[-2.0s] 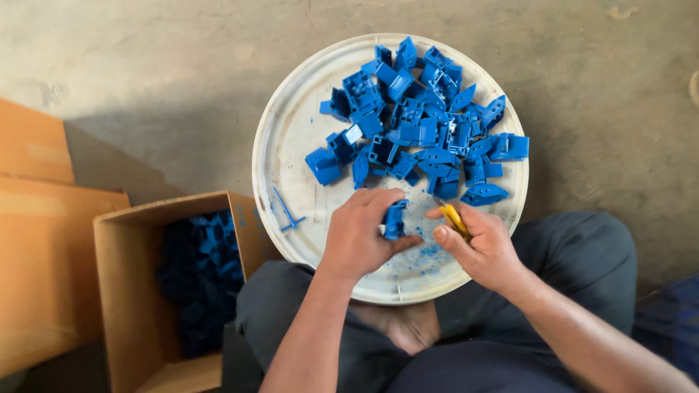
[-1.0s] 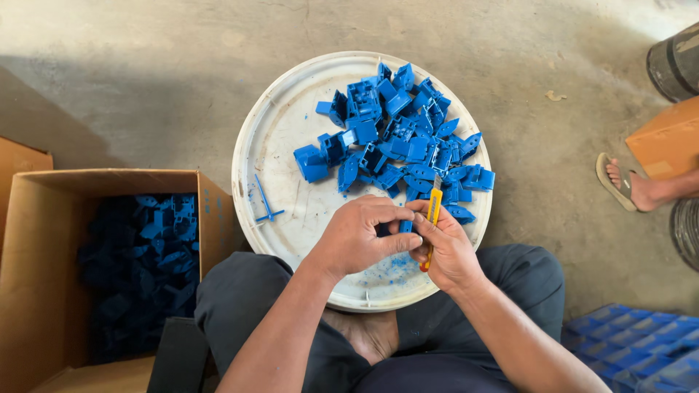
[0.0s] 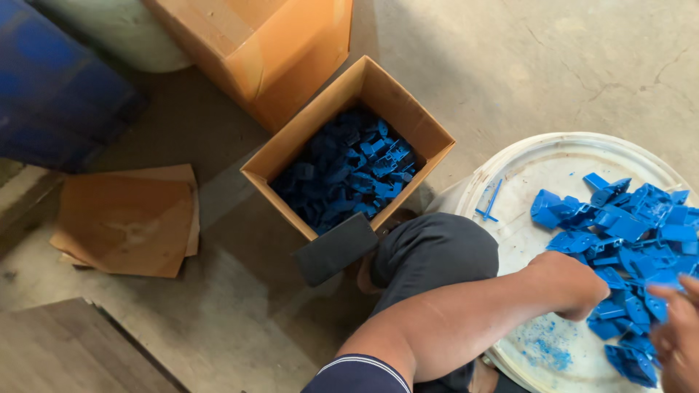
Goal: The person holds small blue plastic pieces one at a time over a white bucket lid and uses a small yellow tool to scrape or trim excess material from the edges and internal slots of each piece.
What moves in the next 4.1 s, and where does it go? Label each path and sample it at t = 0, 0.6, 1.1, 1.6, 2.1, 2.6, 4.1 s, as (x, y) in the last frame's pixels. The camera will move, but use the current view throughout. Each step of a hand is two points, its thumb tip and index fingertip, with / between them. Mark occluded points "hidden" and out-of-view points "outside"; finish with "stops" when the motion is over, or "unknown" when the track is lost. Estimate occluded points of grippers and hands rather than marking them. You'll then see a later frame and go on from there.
yellow utility knife: outside outside (650, 349) (604, 339) (603, 332) (599, 327) (583, 328)
blue plastic piece: (631, 364) (631, 364) (658, 339) (578, 324) (585, 298) (562, 296) (570, 311)
left hand: (569, 303)/(593, 301) (572, 313)/(574, 289) (581, 329)/(572, 318) (563, 322)/(551, 300) (580, 285)/(582, 276) (573, 262)/(572, 267) (585, 276)/(584, 271)
right hand: (657, 323)/(668, 303) (692, 374)/(690, 366) (633, 346)/(653, 339) (576, 334)/(578, 326) (601, 340)/(579, 323) (599, 332)/(595, 311) (544, 322)/(580, 331)

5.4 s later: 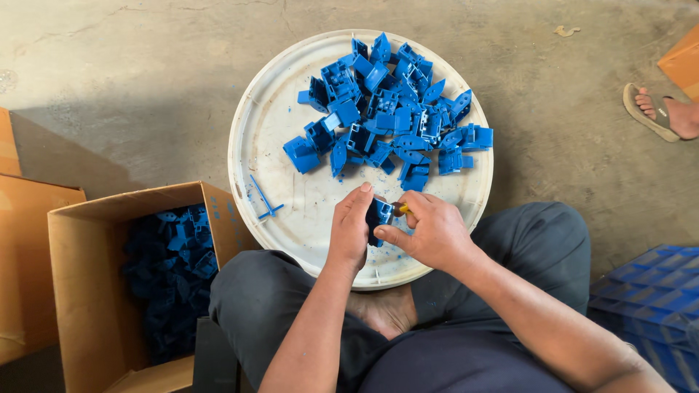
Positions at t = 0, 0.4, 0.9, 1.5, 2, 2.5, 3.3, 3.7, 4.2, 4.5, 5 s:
yellow utility knife: (404, 210) (403, 213) (407, 211) (401, 221) (408, 214) (402, 227) (401, 224) (406, 226) (399, 216) (399, 215) (397, 220)
left hand: (364, 187)/(381, 203) (365, 189)/(382, 204) (367, 190)/(382, 207) (372, 191)/(385, 207) (352, 192)/(363, 207) (360, 193)/(365, 204) (365, 194)/(368, 204) (363, 195)/(364, 202) (360, 195)/(359, 195) stops
right hand: (376, 236)/(402, 210) (377, 236)/(405, 215) (377, 238)/(407, 217) (375, 235)/(405, 224) (380, 231)/(404, 219) (378, 235)/(409, 235) (374, 244)/(406, 229) (379, 244)/(404, 232) (376, 235)/(406, 218) (376, 232)/(406, 218) (375, 234)/(401, 223)

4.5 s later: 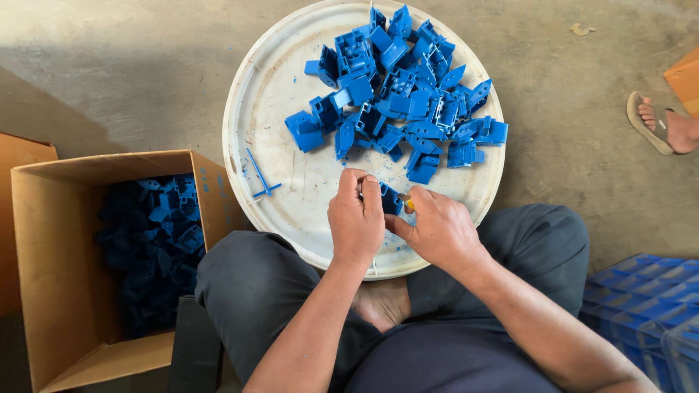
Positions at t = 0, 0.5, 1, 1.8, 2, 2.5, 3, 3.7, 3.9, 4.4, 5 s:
yellow utility knife: (410, 204) (406, 209) (399, 217) (410, 205) (409, 204) (407, 209) (413, 202) (405, 210) (404, 210) (404, 206) (401, 216)
blue plastic piece: (389, 201) (387, 201) (384, 198) (384, 185) (384, 185) (381, 186) (382, 211) stops
left hand: (371, 178)/(369, 181) (372, 177)/(367, 179) (365, 178)/(365, 179) (380, 194)/(377, 191) (381, 194)/(379, 191) (383, 190)/(379, 190) (381, 182)/(382, 188) (386, 183)/(383, 194) stops
right hand: (384, 221)/(415, 208) (382, 222)/(410, 213) (381, 224)/(405, 224) (380, 214)/(411, 214) (381, 212)/(411, 214) (384, 210)/(412, 220) (379, 251)/(408, 202) (375, 254)/(405, 210) (372, 255)/(405, 211) (375, 248)/(403, 210) (374, 244)/(403, 216)

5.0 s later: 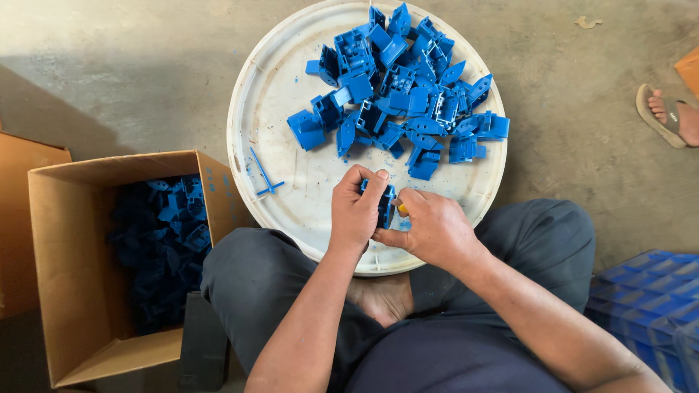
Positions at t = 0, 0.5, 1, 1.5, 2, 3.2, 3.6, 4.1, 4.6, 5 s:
yellow utility knife: (402, 209) (403, 207) (402, 207) (401, 214) (400, 223) (406, 207) (406, 209) (396, 191) (401, 195) (405, 199)
blue plastic piece: (384, 204) (385, 203) (385, 202) (383, 201) (381, 198) (379, 189) (376, 190) (377, 201) (372, 198) (374, 191)
left hand: (384, 174)/(379, 189) (383, 172)/(378, 189) (382, 172)/(377, 189) (380, 170)/(375, 187) (375, 168)/(372, 186) (357, 172)/(360, 174) (348, 162)/(359, 170) (366, 160)/(370, 177) (359, 159)/(362, 177) (364, 157)/(361, 170)
right hand: (376, 237)/(403, 209) (375, 235)/(402, 205) (374, 235)/(405, 208) (372, 233)/(403, 214) (373, 231)/(404, 226) (384, 208)/(407, 215) (396, 210)/(404, 215) (393, 178)/(406, 176) (387, 218)/(399, 216) (379, 223)/(394, 195)

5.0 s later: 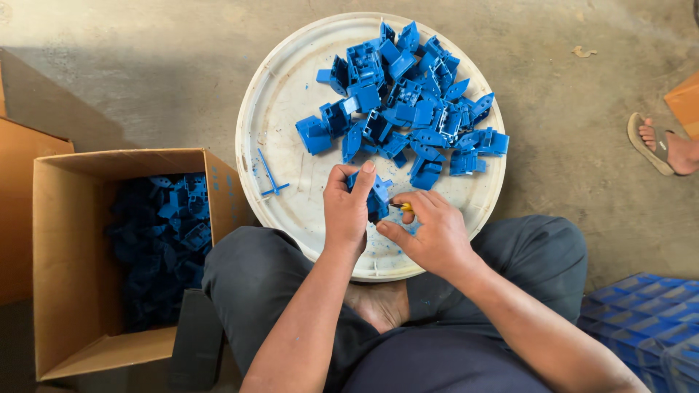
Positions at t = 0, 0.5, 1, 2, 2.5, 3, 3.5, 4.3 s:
left hand: (369, 164)/(364, 176) (372, 165)/(362, 183) (372, 164)/(362, 182) (369, 160)/(364, 183) (368, 162)/(362, 183) (375, 165)/(363, 185) (374, 165)/(367, 186) (384, 171)/(372, 191)
right hand: (379, 228)/(395, 202) (377, 221)/(397, 207) (376, 222)/(399, 212) (375, 219)/(398, 211) (373, 219)/(398, 204) (375, 220)/(402, 217) (374, 230)/(398, 207) (374, 234)/(407, 221)

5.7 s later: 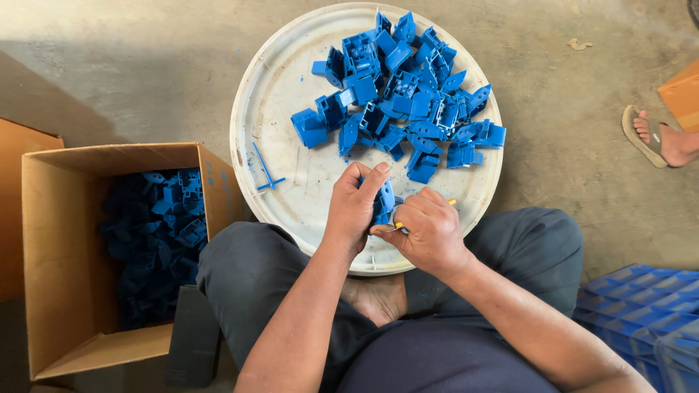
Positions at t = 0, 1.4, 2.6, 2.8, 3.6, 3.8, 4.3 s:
blue plastic piece: (382, 203) (377, 218) stops
right hand: (371, 234)/(402, 225) (397, 220)/(391, 212) (368, 252)/(397, 222) (368, 252)/(396, 220) (366, 246)/(397, 229) stops

